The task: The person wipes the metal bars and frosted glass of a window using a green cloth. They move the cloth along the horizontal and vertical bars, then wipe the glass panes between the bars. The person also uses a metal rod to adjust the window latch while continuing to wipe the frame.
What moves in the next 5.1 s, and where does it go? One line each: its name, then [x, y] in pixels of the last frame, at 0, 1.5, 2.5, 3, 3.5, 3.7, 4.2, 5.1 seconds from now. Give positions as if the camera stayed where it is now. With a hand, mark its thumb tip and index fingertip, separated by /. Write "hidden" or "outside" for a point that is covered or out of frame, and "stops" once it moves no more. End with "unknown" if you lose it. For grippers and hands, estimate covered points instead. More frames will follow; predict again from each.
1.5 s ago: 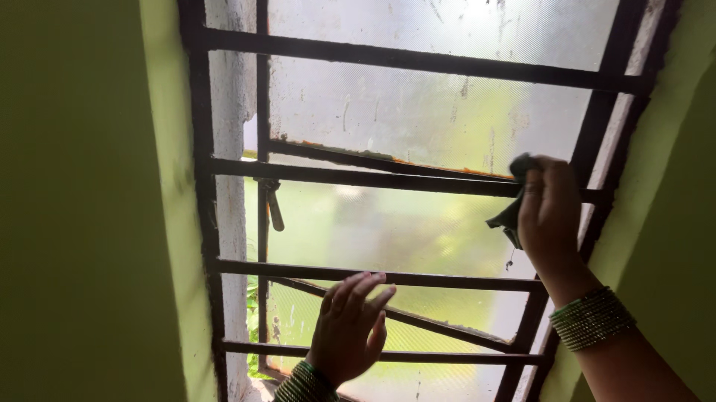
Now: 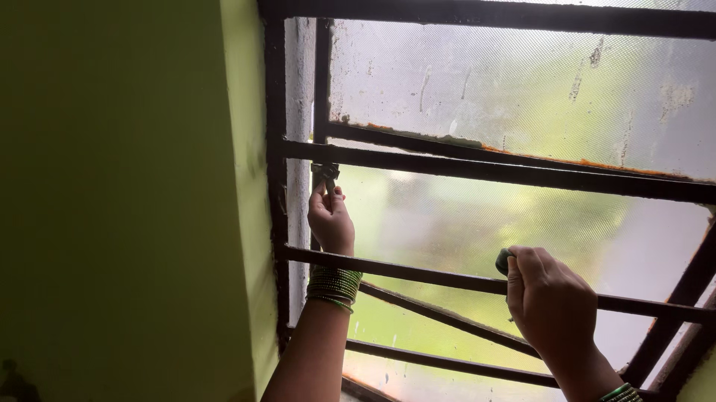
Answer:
green cloth: [505, 262] [495, 262] [501, 264] [503, 262] outside outside outside outside
frosted glass window panel with metal frame: [498, 201] [494, 196] [486, 197] [480, 194] [492, 196] [494, 194] [507, 186] [503, 187]
left hand: [336, 190]/[330, 184] [353, 211]/[327, 168] [485, 218]/[468, 195] [499, 193]/[508, 142] [499, 187]/[507, 141] [499, 188]/[509, 140] [508, 184]/[509, 142] [515, 179]/[507, 145]
right hand: [511, 255]/[515, 256] [501, 258]/[505, 258] [506, 261]/[510, 262] [507, 259]/[510, 259] outside outside outside outside

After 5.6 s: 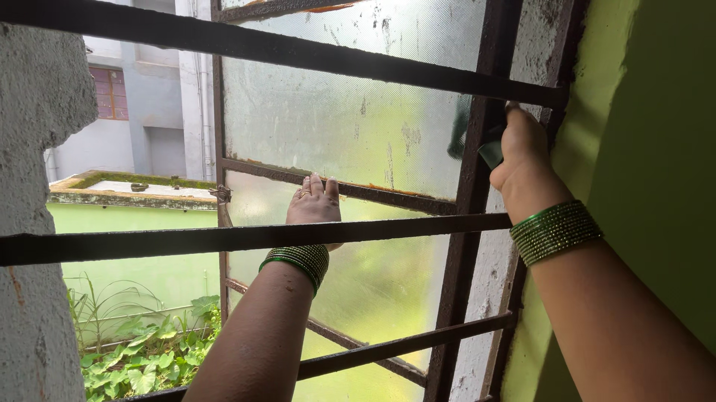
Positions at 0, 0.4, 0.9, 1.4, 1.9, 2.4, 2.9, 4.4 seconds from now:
green cloth: [483, 140] [473, 133] [458, 123] [460, 118] [465, 131] [456, 131] [452, 128] [451, 124]
left hand: [343, 216]/[326, 175] [340, 216]/[328, 178] [335, 211]/[326, 179] [332, 210]/[325, 178] [337, 213]/[323, 178] [333, 217]/[320, 177] [342, 211]/[326, 172] [420, 236]/[422, 199]
right hand: [514, 102]/[501, 108] [527, 81]/[502, 97] [512, 72]/[506, 75] [500, 77]/[493, 79] [504, 74]/[501, 88] [497, 74]/[495, 85] [498, 73]/[485, 88] [496, 80]/[488, 86]

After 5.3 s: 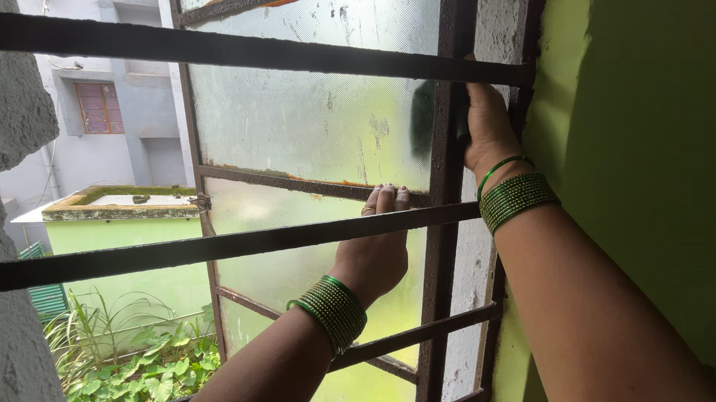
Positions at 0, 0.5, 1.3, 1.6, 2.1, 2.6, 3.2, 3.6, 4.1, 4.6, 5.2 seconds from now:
green cloth: [431, 118] [427, 116] [428, 124] [429, 130] [430, 160] [430, 165] [435, 164] [452, 146] [475, 123] [453, 151] [574, 164]
left hand: [398, 227]/[399, 191] [395, 228]/[398, 192] [395, 243]/[400, 198] [393, 240]/[401, 195] [390, 235]/[402, 193] [393, 234]/[402, 191] [384, 234]/[400, 190] [382, 235]/[400, 192] stops
right hand: [468, 61]/[454, 68] [465, 63]/[460, 65] [469, 63]/[467, 61] [496, 59]/[469, 74] [476, 77]/[445, 109] [472, 82]/[429, 119] [474, 84]/[451, 113] [484, 85]/[463, 101] [482, 108]/[483, 90] [457, 136]/[453, 115] [598, 151]/[608, 104]

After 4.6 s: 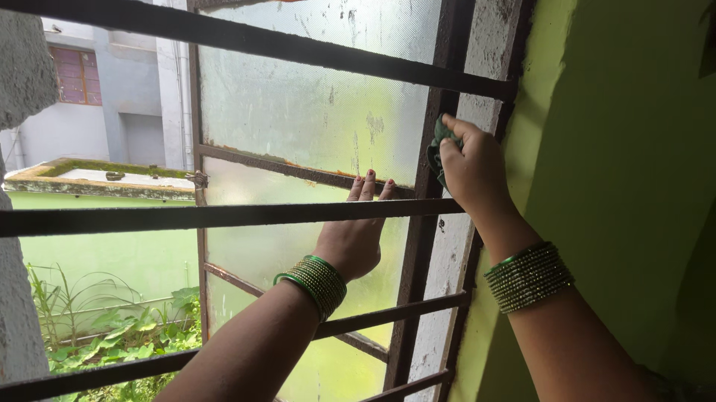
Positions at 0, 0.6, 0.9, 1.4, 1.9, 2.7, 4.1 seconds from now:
green cloth: [441, 151] [543, 168] [505, 250] [419, 230] [414, 274] [419, 337] [402, 353]
right hand: [446, 137]/[444, 118] [563, 158]/[574, 120] [507, 252]/[529, 217] [411, 231]/[433, 200] [424, 269]/[425, 252] [425, 339]/[429, 324] [411, 357]/[408, 328]

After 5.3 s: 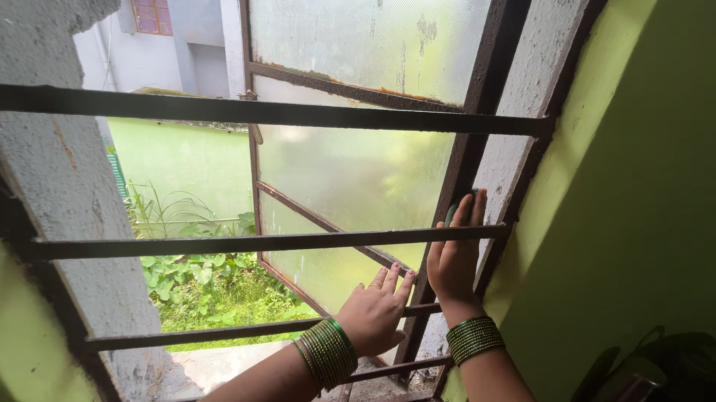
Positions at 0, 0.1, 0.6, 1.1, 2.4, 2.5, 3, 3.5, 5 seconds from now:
green cloth: [456, 210] [455, 205] [458, 213] [433, 278] [481, 311] [471, 334] [416, 297] [410, 321] [413, 298]
left hand: [399, 337]/[406, 270] [399, 334]/[404, 269] [403, 321]/[398, 281] [392, 309]/[386, 309] [392, 297]/[381, 314] [391, 298]/[380, 315] [388, 303]/[382, 307] [387, 301]/[382, 312] [396, 303]/[388, 306]
right hand: [442, 223]/[468, 193] [442, 214]/[470, 184] [440, 228]/[463, 200] [446, 275]/[447, 253] [499, 318]/[511, 300] [489, 338]/[499, 325] [412, 302]/[427, 287] [407, 322]/[414, 303] [410, 304]/[423, 284]

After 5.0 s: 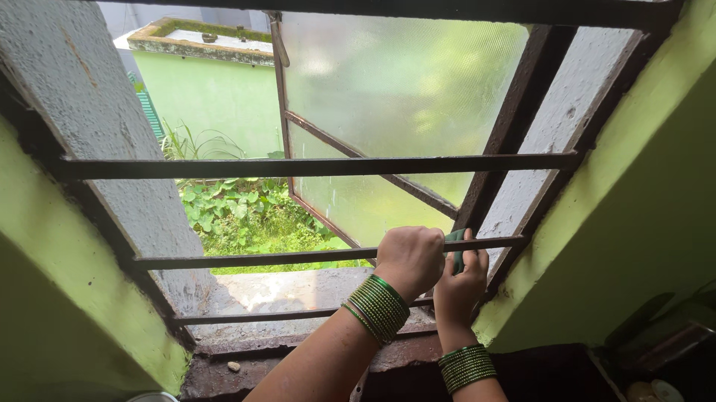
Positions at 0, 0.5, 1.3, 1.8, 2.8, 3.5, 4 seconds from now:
green cloth: [454, 248] [447, 288] [455, 333] [428, 297] [442, 326] [424, 314] [438, 332]
left hand: [437, 252]/[428, 255] [438, 248]/[431, 255] [427, 241]/[420, 253] [422, 237]/[418, 254] [430, 240]/[425, 253] [425, 234]/[420, 254] [432, 238]/[427, 248]
right hand: [450, 254]/[467, 234] [460, 273]/[458, 260] [469, 332]/[479, 318] [427, 299]/[441, 282] [459, 329]/[454, 316] [429, 310]/[435, 305] [448, 325]/[448, 315]

